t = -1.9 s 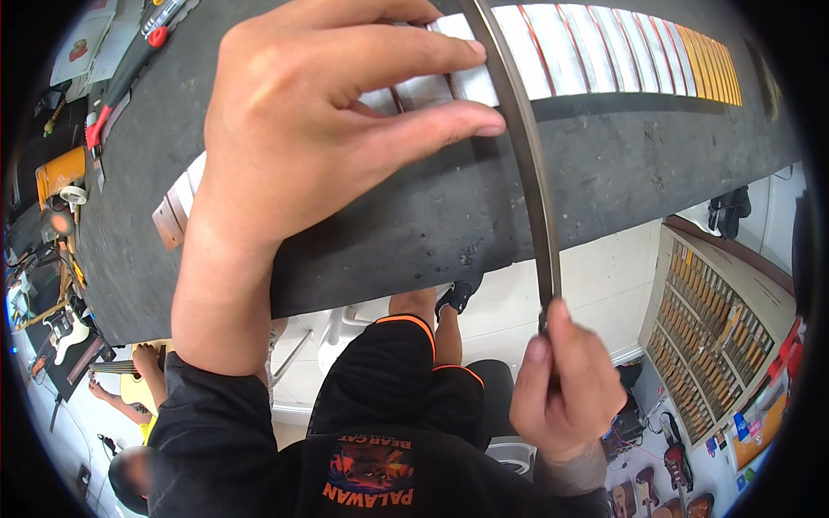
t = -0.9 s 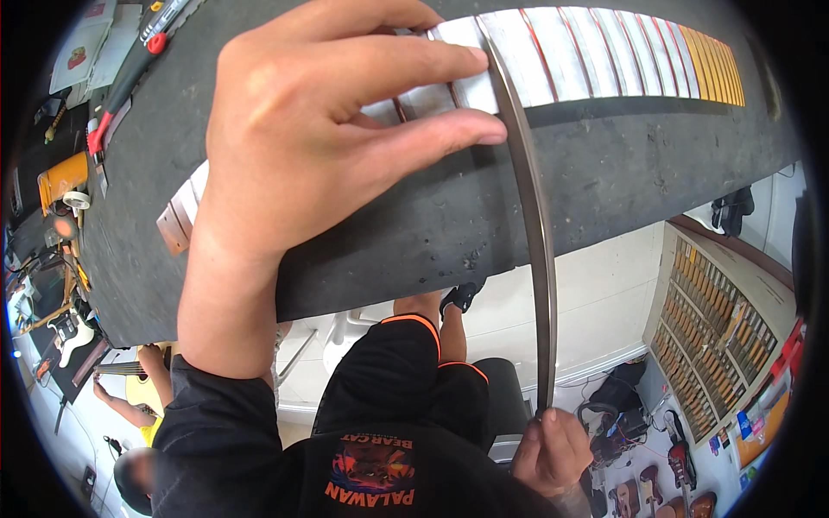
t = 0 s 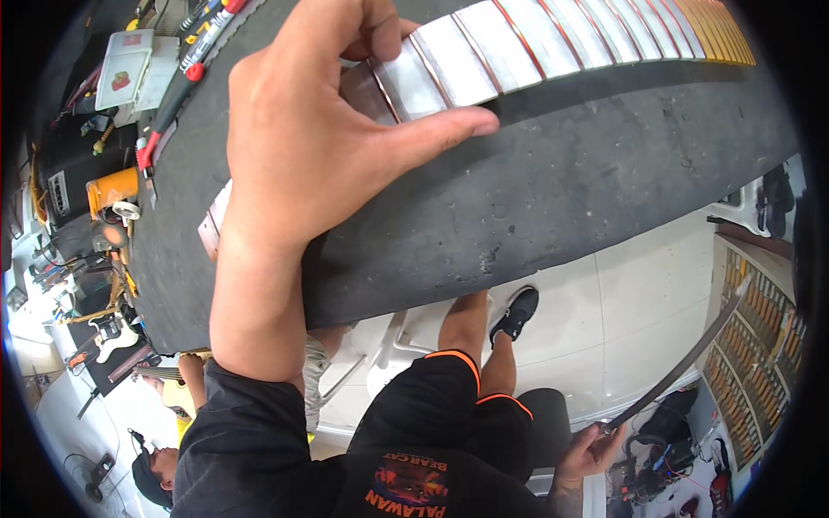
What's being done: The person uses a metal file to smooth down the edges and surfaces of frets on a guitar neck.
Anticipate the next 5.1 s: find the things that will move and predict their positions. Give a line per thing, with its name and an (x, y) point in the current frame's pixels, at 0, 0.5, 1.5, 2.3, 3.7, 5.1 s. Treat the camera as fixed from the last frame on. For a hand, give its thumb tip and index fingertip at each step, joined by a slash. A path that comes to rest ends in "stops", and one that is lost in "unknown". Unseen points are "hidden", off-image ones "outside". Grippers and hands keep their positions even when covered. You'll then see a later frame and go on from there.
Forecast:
long metal file: (684, 364) (546, 353) (528, 343) (524, 343) (607, 235) (592, 212)
taped guitar neck: (456, 60) (447, 45) (437, 52) (445, 62) (457, 72) (468, 62)
left hand: (467, 123)/(389, 47) (450, 95)/(370, 40) (478, 109)/(392, 33) (490, 116)/(412, 21) (530, 147)/(452, 27) (521, 132)/(454, 23)
right hand: (591, 429)/(620, 417) (521, 401)/(527, 393) (512, 392)/(520, 383) (510, 389)/(519, 380) (585, 444)/(601, 419) (575, 404)/(593, 373)

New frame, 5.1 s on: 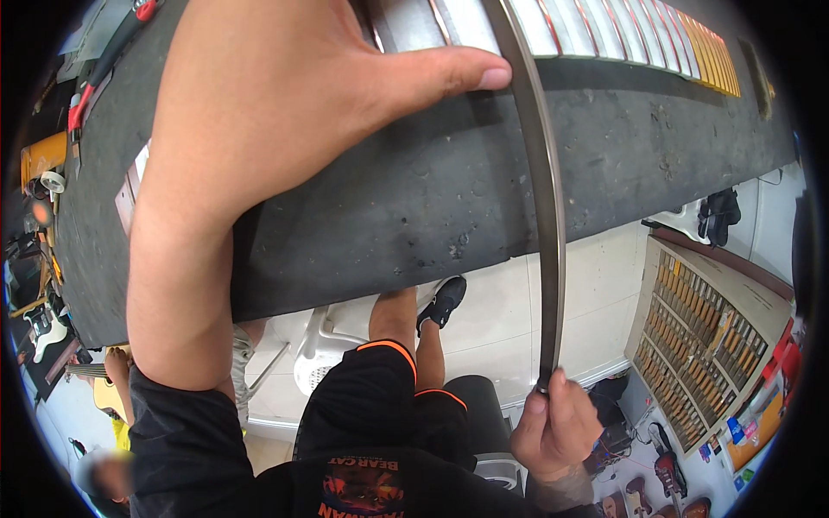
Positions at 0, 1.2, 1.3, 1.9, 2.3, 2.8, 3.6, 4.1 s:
long metal file: (548, 201) (536, 217) (526, 191) (513, 175) (590, 225) (544, 231) (521, 176) (528, 212)
taped guitar neck: (466, 19) (472, 22) (456, 20) (447, 19) (463, 18) (464, 19) (453, 15) (465, 21)
left hand: (509, 103)/outside (510, 104)/outside (481, 92)/outside (503, 98)/outside (503, 100)/outside (506, 103)/outside (503, 107)/outside (505, 97)/outside
right hand: (529, 395)/(551, 364) (519, 400)/(540, 372) (521, 372)/(542, 332) (521, 366)/(541, 321) (554, 444)/(572, 401) (539, 440)/(551, 398) (515, 367)/(536, 318) (514, 399)/(532, 369)

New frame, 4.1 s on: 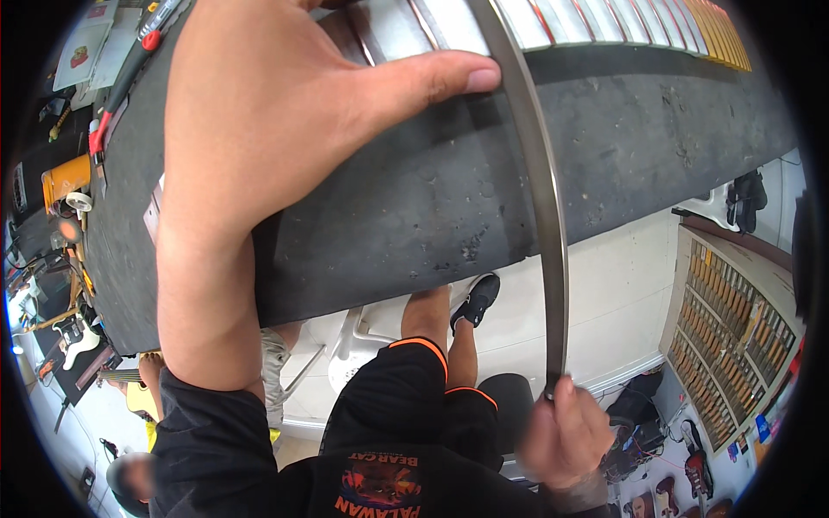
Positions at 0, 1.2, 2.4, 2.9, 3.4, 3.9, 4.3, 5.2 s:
long metal file: (548, 207) (538, 193) (585, 226) (555, 223) (529, 164) (514, 137) (596, 204) (575, 204)
taped guitar neck: (451, 21) (451, 22) (445, 17) (439, 18) (440, 20) (427, 12) (448, 10) (438, 7)
left hand: (503, 94)/outside (495, 92)/outside (516, 90)/outside (502, 95)/outside (478, 94)/outside (477, 91)/outside (541, 134)/outside (484, 82)/outside
right hand: (538, 399)/(554, 369) (536, 379)/(551, 342) (557, 433)/(573, 402) (545, 429)/(555, 405) (542, 348)/(559, 292) (553, 316)/(565, 248) (589, 419)/(601, 367) (597, 409)/(594, 360)

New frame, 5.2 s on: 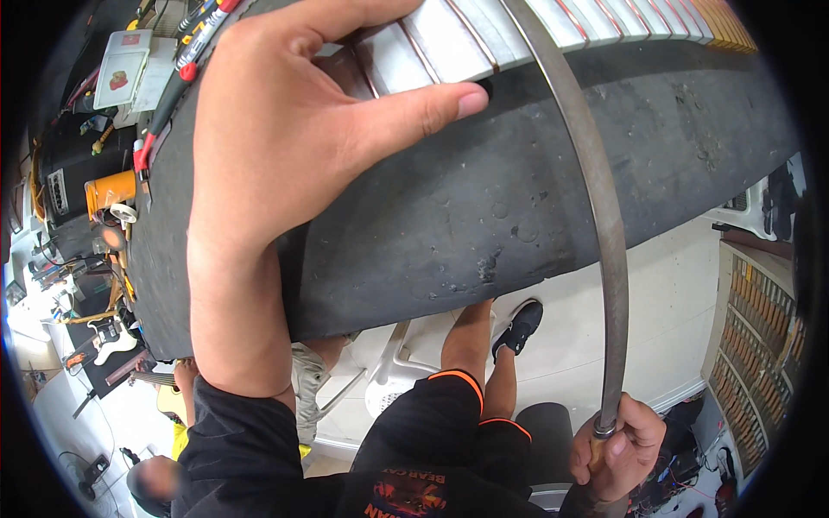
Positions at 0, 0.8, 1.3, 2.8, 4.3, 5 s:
long metal file: (609, 227) (682, 203) (695, 188) (635, 163) (604, 247) (590, 243)
taped guitar neck: (447, 36) (410, 78) (366, 123) (397, 88) (460, 47) (465, 54)
left hand: (500, 107)/(422, 3) (435, 166)/(383, 65) (426, 199)/(388, 89) (427, 229)/(410, 79) (343, 206)/(357, 67) (343, 209)/(355, 75)
right hand: (624, 440)/(625, 389) (624, 446)/(643, 387) (600, 447)/(629, 386) (609, 374)/(636, 291) (553, 466)/(575, 436) (549, 463)/(569, 436)

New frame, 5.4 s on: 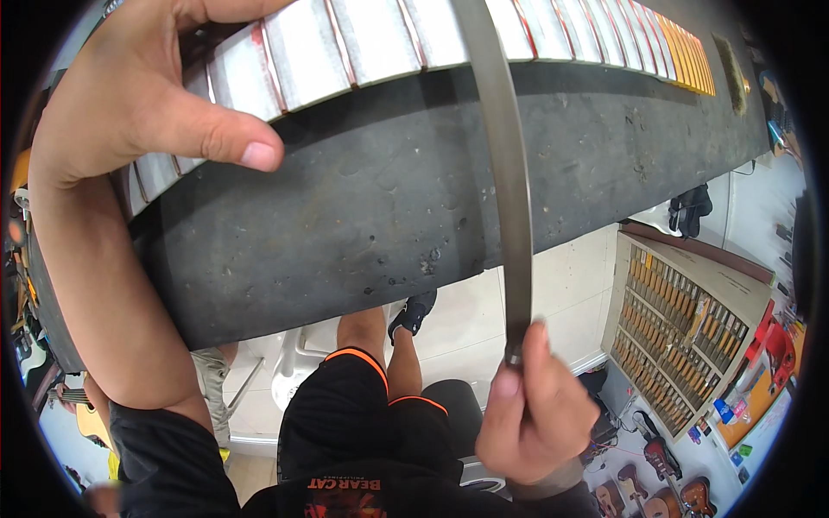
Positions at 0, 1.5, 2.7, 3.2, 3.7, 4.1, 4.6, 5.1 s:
long metal file: (513, 194) (524, 217) (510, 204) (521, 141) (510, 215) (489, 231) (506, 191) (554, 212)
taped guitar neck: (430, 31) (464, 32) (448, 29) (451, 26) (454, 32) (454, 31) (440, 26) (453, 26)
left hand: (261, 193)/(294, 31) (464, 192)/(443, 6) (488, 146)/outside (490, 114)/outside (479, 107)/outside (489, 111)/outside (495, 117)/outside (494, 112)/outside
right hand: (502, 374)/(527, 320) (502, 433)/(524, 402) (504, 403)/(522, 365) (532, 309)/(560, 224) (503, 431)/(524, 398) (488, 435)/(503, 410) (507, 364)/(529, 306) (517, 412)/(539, 377)

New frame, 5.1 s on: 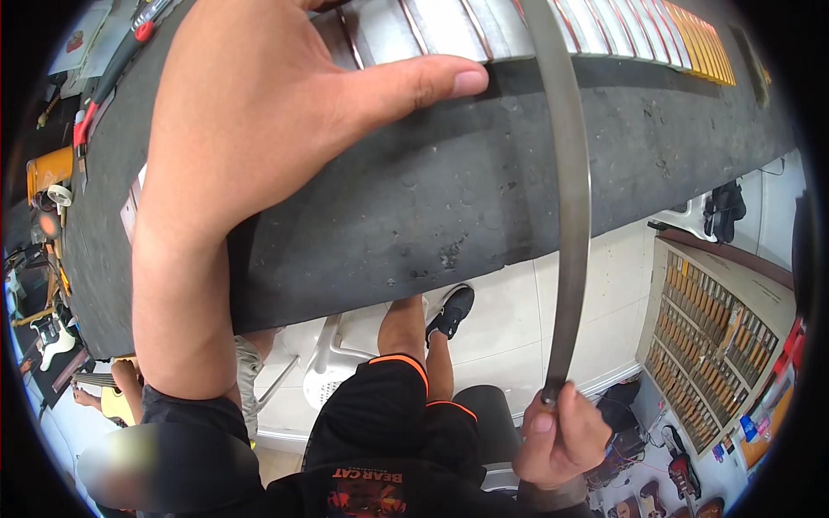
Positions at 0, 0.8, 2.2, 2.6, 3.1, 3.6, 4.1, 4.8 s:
long metal file: (574, 207) (517, 218) (588, 192) (522, 228) (518, 212) (562, 169) (521, 215) (527, 210)
left hand: (491, 105)/outside (488, 105)/outside (482, 105)/outside (478, 100)/outside (493, 109)/outside (475, 98)/outside (480, 97)/outside (490, 100)/outside
right hand: (534, 414)/(557, 378) (513, 429)/(527, 401) (547, 395)/(568, 350) (515, 440)/(528, 414) (507, 428)/(521, 400) (538, 374)/(564, 317) (502, 422)/(516, 400) (511, 421)/(526, 394)

